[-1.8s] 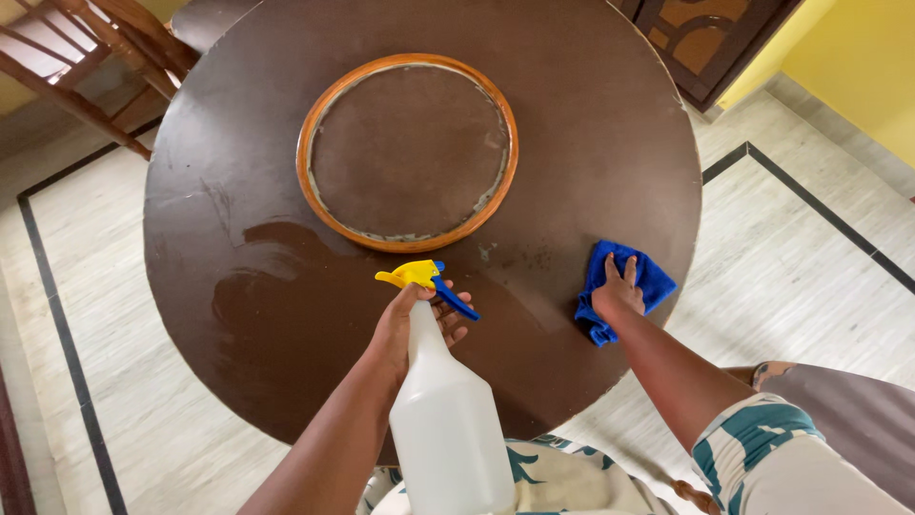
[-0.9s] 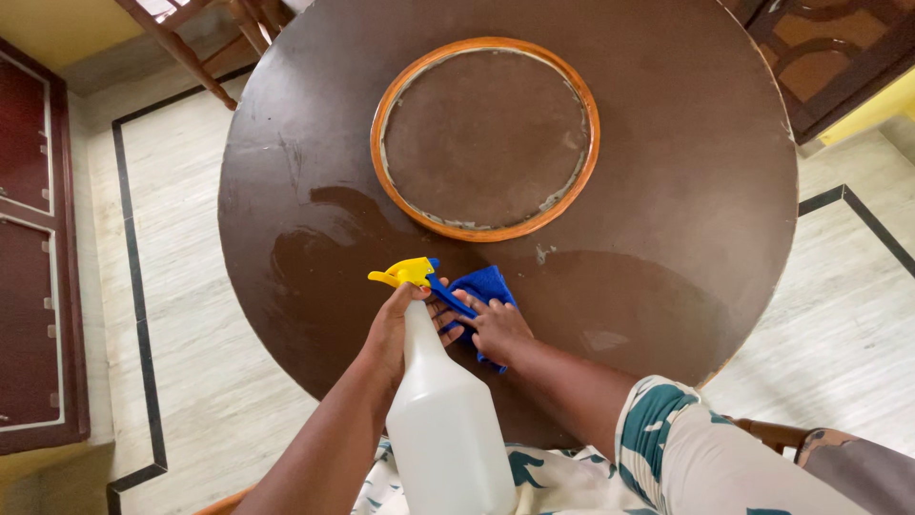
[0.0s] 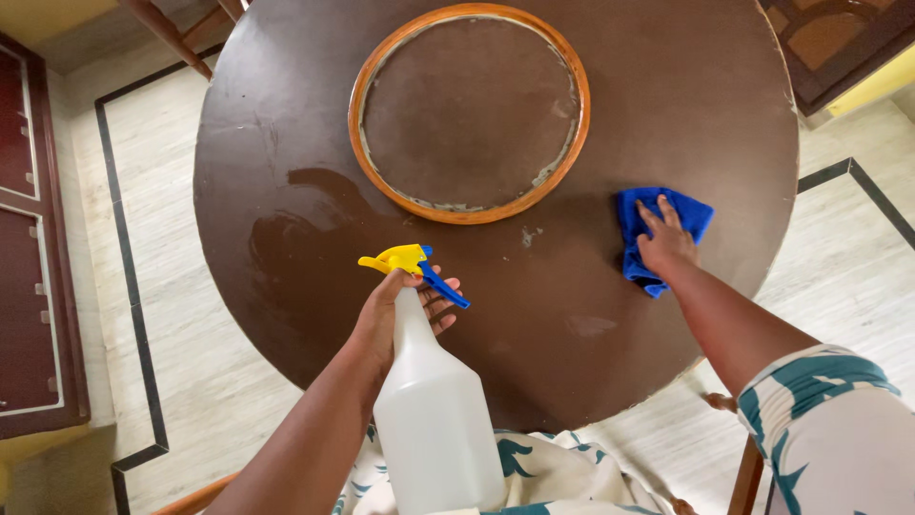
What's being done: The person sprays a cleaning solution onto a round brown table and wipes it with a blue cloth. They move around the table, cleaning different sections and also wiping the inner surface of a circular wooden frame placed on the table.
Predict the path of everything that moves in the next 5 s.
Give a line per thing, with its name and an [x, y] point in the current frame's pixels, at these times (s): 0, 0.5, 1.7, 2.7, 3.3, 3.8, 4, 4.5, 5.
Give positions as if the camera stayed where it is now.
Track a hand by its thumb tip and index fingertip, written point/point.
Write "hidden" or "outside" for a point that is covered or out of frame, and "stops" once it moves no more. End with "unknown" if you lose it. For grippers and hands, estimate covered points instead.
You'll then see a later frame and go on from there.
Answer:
white spray bottle with yellow and blue trigger: [429, 383] [450, 385] [416, 423] outside [532, 464] [574, 444] [571, 447] [548, 439] [583, 390]
blue cloth: [662, 233] [677, 273] [689, 307] [486, 383] [630, 332] [713, 283] [713, 282] [678, 311] [673, 315]
left hand: [416, 277]/[434, 270] [444, 277]/[461, 271] [396, 313]/[417, 299] [356, 422]/[381, 394] [500, 344]/[512, 324] [534, 331]/[539, 310] [528, 334]/[535, 314] [528, 320]/[537, 301] [562, 270]/[566, 261]
right hand: [642, 236]/[640, 199] [648, 274]/[662, 236] [665, 308]/[675, 269] [484, 412]/[459, 375] [622, 354]/[602, 315] [696, 297]/[684, 258] [697, 297]/[685, 257] [657, 335]/[652, 289] [660, 337]/[648, 288]

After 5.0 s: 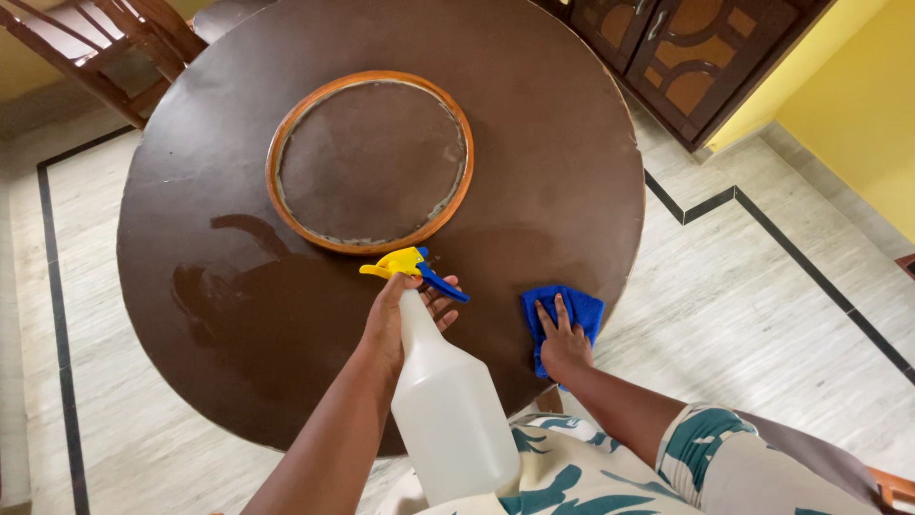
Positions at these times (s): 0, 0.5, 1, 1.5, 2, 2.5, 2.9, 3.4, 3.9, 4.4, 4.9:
white spray bottle with yellow and blue trigger: [443, 382] [488, 333] [524, 312] [538, 302] [522, 317] [493, 345] [483, 356] [491, 352] [503, 342] [502, 339] [488, 358]
blue cloth: [560, 323] [604, 267] [618, 231] [619, 232] [614, 223] [536, 210] [465, 279] [494, 212] [616, 164] [618, 196] [532, 250]
left hand: [416, 278]/[428, 273] [454, 240]/[460, 237] [486, 223]/[491, 222] [504, 214]/[508, 217] [477, 232]/[480, 234] [437, 271]/[445, 272] [415, 286]/[430, 284] [424, 283]/[430, 283] [441, 267]/[450, 268] [448, 256]/[456, 256] [432, 273]/[440, 272]
right hand: [552, 344]/[539, 301] [590, 278]/[582, 240] [602, 244]/[597, 208] [600, 246]/[595, 210] [596, 236]/[591, 202] [527, 227]/[506, 201] [479, 306]/[441, 301] [495, 228]/[469, 215] [606, 172]/[592, 149] [604, 208]/[592, 179] [532, 274]/[504, 250]

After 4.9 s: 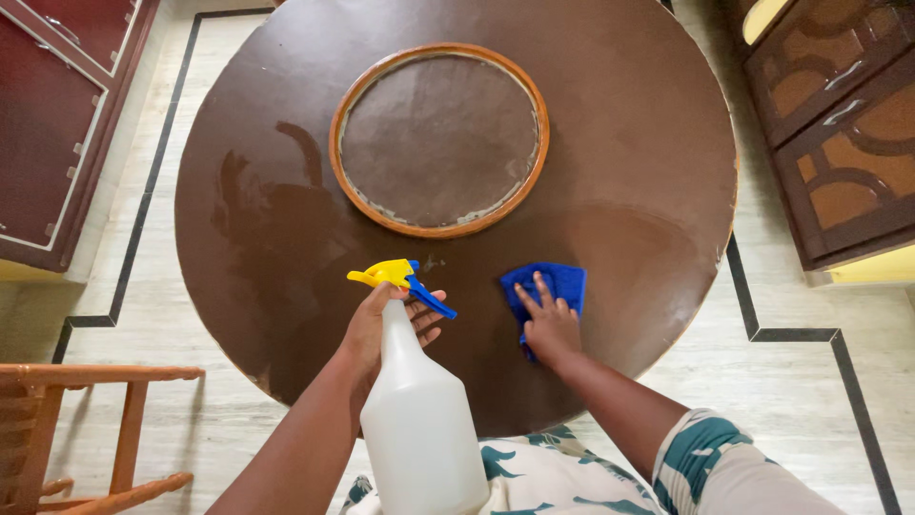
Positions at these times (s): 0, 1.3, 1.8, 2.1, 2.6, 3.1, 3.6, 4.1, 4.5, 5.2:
white spray bottle with yellow and blue trigger: [415, 398] [473, 397] [456, 393] [453, 407] [481, 374] [566, 321] [594, 321] [588, 333] [581, 353] [637, 309]
blue cloth: [545, 300] [673, 306] [611, 347] [599, 356] [610, 348] [651, 309] [682, 259] [686, 253] [676, 288] [679, 283]
left hand: [403, 289]/[417, 289] [462, 288]/[474, 287] [460, 284]/[470, 281] [463, 298]/[477, 295] [474, 262]/[488, 258] [549, 210]/[548, 203] [554, 217]/[551, 212] [546, 232]/[544, 223] [547, 248]/[550, 242] [607, 205]/[605, 200]
right hand: [533, 324]/[517, 287] [662, 308]/[665, 275] [594, 355]/[593, 315] [584, 366]/[585, 327] [597, 356]/[599, 314] [633, 316]/[638, 276] [665, 264]/[669, 224] [666, 259]/[671, 218] [656, 294]/[658, 255] [668, 294]/[662, 249]

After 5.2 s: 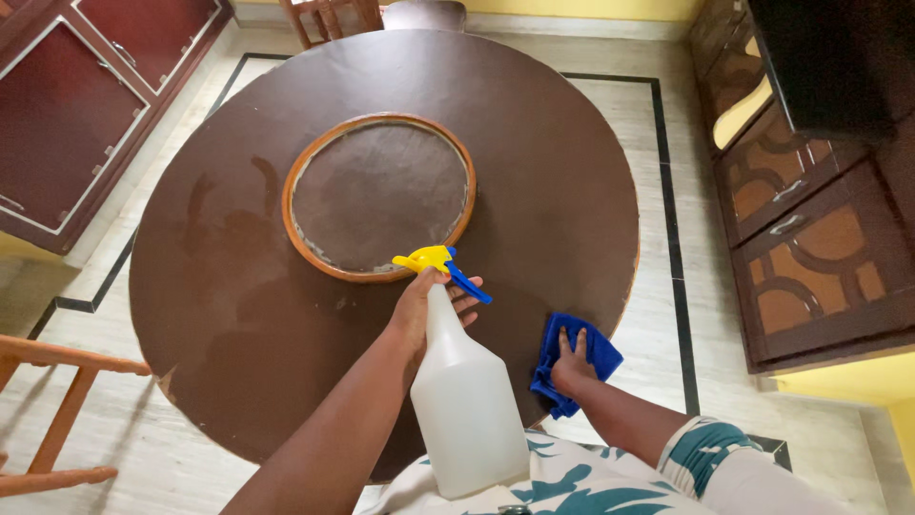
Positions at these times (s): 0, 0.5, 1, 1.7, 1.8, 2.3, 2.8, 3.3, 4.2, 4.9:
white spray bottle with yellow and blue trigger: [460, 373] [507, 339] [525, 344] [507, 357] [496, 359] [451, 380] [428, 408] [433, 409] [455, 383] [483, 375]
blue cloth: [573, 360] [604, 305] [614, 282] [615, 281] [616, 281] [564, 277] [441, 342] [440, 306] [615, 231] [584, 270]
left hand: [444, 275]/[456, 270] [488, 247]/[494, 245] [502, 264]/[503, 263] [480, 272]/[487, 278] [467, 274]/[470, 278] [410, 293]/[420, 292] [375, 325]/[388, 325] [379, 332]/[391, 329] [412, 300]/[421, 302] [440, 293]/[451, 294]
right hand: [561, 369]/[564, 325] [596, 315]/[597, 275] [604, 288]/[601, 252] [602, 287]/[602, 254] [603, 287]/[603, 253] [548, 288]/[544, 254] [446, 380]/[421, 365] [442, 337]/[417, 317] [589, 243]/[590, 215] [559, 289]/[556, 259]

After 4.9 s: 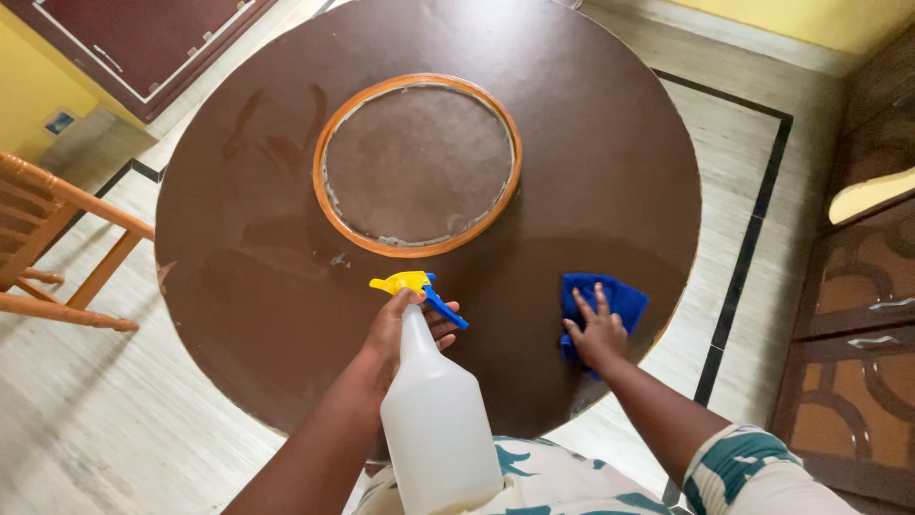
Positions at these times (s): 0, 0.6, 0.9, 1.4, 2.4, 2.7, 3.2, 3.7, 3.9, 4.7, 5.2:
white spray bottle with yellow and blue trigger: [432, 396] [457, 413] [465, 400] [462, 413] [538, 338] [549, 329] [560, 320] [566, 314] [561, 319] [536, 344] [541, 343]
blue cloth: [599, 315] [504, 366] [540, 370] [623, 359] [653, 303] [663, 271] [668, 229] [666, 229] [664, 227] [533, 275] [645, 196]
left hand: [418, 296]/[433, 300] [437, 307]/[451, 311] [450, 294]/[462, 297] [459, 302]/[471, 306] [519, 234]/[527, 234] [526, 230]/[534, 233] [538, 228]/[541, 230] [546, 219]/[547, 224] [531, 225]/[538, 229] [488, 258]/[496, 255] [497, 257]/[502, 256]
right hand: [566, 324]/[575, 291] [504, 413]/[479, 400] [541, 408]/[514, 378] [594, 364]/[617, 329] [629, 309]/[647, 272] [637, 278]/[653, 240] [642, 240]/[653, 202] [644, 241]/[653, 204] [642, 235]/[648, 202] [532, 309]/[507, 284] [622, 211]/[616, 180]

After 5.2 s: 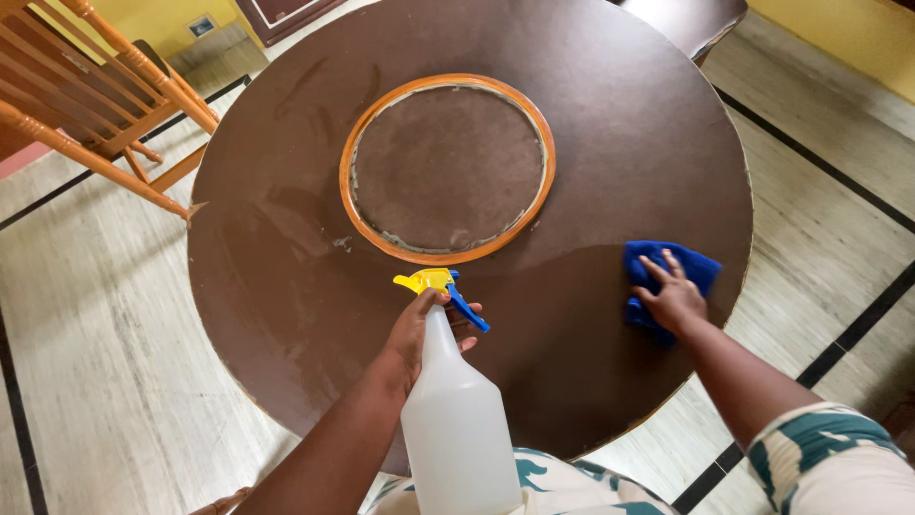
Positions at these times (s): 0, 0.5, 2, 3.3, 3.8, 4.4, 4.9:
white spray bottle with yellow and blue trigger: [452, 401] [454, 399] [451, 400] [469, 399] [455, 417] [444, 428] [458, 426]
blue cloth: [668, 283] [644, 275] [675, 274] [655, 329] [629, 323] [547, 379] [611, 383]
left hand: [445, 297]/[456, 298] [447, 295]/[459, 298] [440, 299]/[453, 300] [466, 295]/[479, 295] [443, 314]/[453, 309] [434, 321]/[448, 319] [446, 318]/[465, 323]
right hand: [635, 289]/[645, 254] [608, 277]/[625, 246] [650, 277]/[654, 247] [636, 349]/[626, 315] [605, 338]/[601, 304] [538, 403]/[518, 377] [594, 397]/[583, 363]

